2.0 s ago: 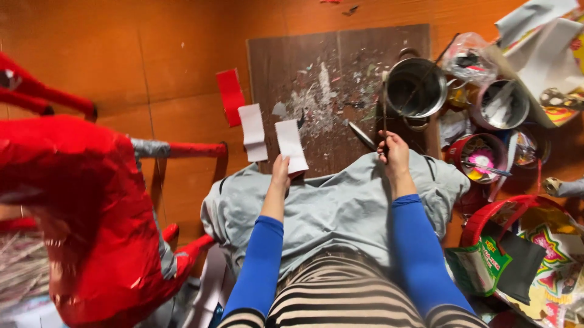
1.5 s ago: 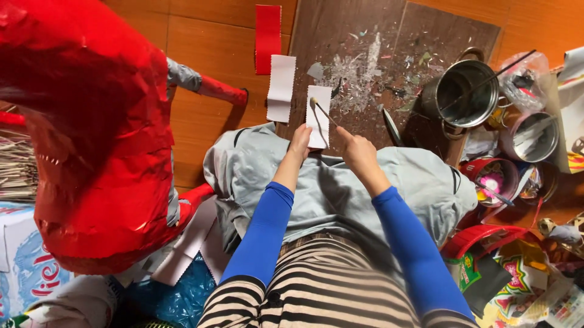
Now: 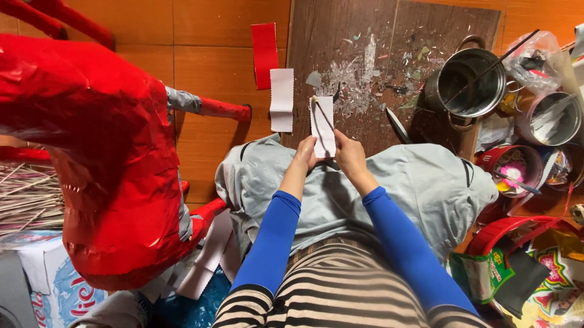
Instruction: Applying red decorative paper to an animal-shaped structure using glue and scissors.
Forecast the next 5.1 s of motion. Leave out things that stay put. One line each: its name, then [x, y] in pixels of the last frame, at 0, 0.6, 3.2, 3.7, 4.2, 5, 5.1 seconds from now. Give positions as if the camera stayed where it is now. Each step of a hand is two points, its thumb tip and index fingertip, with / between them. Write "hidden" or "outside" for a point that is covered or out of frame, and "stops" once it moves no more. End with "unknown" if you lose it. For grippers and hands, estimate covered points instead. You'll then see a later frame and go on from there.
thin wooden glue brush: [327, 120] [343, 128] [473, 101] stops
right hand: [339, 144]/[333, 130] [355, 152]/[349, 134] outside outside outside [140, 92]/[114, 55] [244, 103]/[227, 86]

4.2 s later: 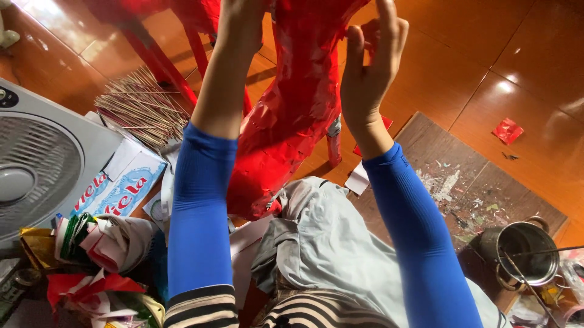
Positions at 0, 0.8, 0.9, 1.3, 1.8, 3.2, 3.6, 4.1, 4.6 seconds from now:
long red-and-white paper strip: hidden [229, 238] [229, 238] [229, 238] [201, 244] [348, 246] [429, 282] [442, 274] [445, 273]
right hand: [353, 27]/outside [386, 110]/[403, 90] [395, 158]/[398, 142] [433, 242]/[429, 239] [423, 239]/[419, 236] [411, 258]/[410, 254] [407, 262]/[409, 256] [416, 257]/[435, 244] [407, 258]/[415, 248]

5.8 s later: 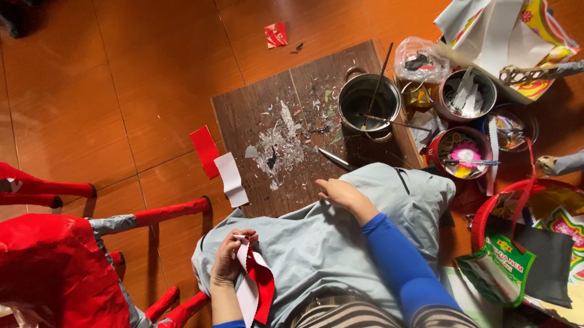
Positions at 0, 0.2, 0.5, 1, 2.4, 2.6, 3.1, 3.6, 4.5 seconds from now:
long red-and-white paper strip: [255, 281] [256, 275] [254, 279] [254, 279] [289, 226] [291, 225] [299, 217] [301, 214] [276, 181]
left hand: [238, 242]/[243, 237] [239, 242]/[245, 235] [239, 242]/[245, 234] [238, 244]/[243, 237] [290, 192]/[289, 187] [296, 193]/[293, 186] [303, 218]/[304, 204] [297, 218]/[300, 211] [269, 187]/[267, 171]
right hand: [320, 194]/[317, 181] [320, 195]/[317, 183] [319, 195]/[316, 183] [319, 198]/[316, 184] [302, 205]/[300, 170] [303, 207]/[302, 173] [333, 176]/[337, 152] [336, 166]/[345, 143] [308, 193]/[305, 179]

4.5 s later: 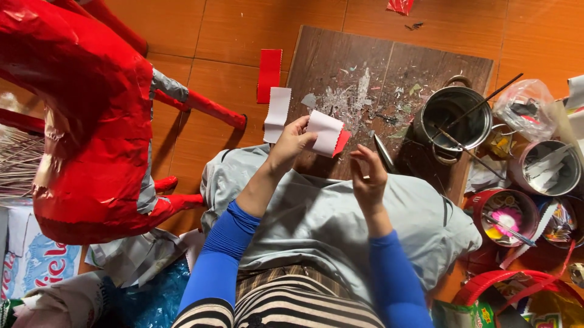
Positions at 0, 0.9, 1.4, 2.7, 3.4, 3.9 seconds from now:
long red-and-white paper strip: [327, 133] [325, 136] [325, 148] [297, 144] [289, 148] [276, 150]
red-handled scissors: [384, 154] [384, 154] [384, 154] [384, 154] [384, 154] [364, 143]
left hand: [317, 135]/[323, 119] [316, 135]/[319, 120] [315, 142]/[315, 123] [278, 106]/[300, 109] [269, 119]/[291, 120] [264, 120]/[281, 122]
right hand: [352, 161]/[358, 146] [335, 155]/[352, 127] [333, 153]/[339, 140] [315, 173]/[324, 139] [304, 173]/[314, 144] [372, 159]/[377, 140]

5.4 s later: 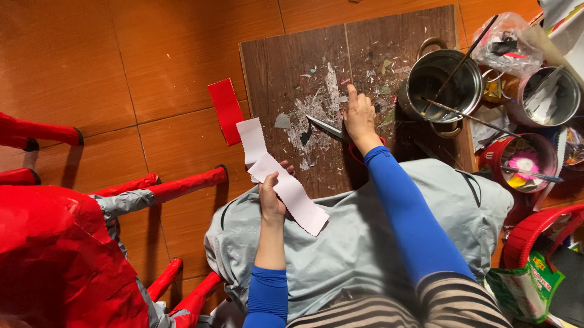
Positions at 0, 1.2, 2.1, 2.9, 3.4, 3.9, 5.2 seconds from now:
right hand: [349, 108]/[350, 85] [347, 113]/[355, 96] [354, 110]/[357, 91] [380, 111]/[375, 96] [379, 110]/[372, 90] [369, 108]/[376, 89] [392, 123]/[391, 121]

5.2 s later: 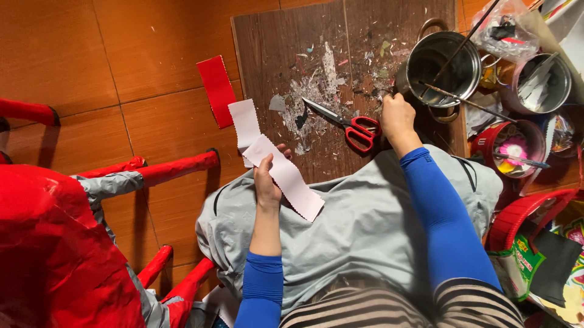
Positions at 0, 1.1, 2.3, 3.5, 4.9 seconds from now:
long red-and-white paper strip: [286, 177] [285, 177] [286, 174] [286, 175] [297, 187]
left hand: [270, 155]/[275, 145] [270, 154]/[275, 144] [270, 152]/[276, 143] [272, 152]/[280, 143] [288, 177]/[286, 165]
right hand: [389, 106]/[388, 104] [374, 91]/[380, 83] [381, 79]/[381, 76] [389, 60]/[390, 58] [360, 139]/[356, 113]

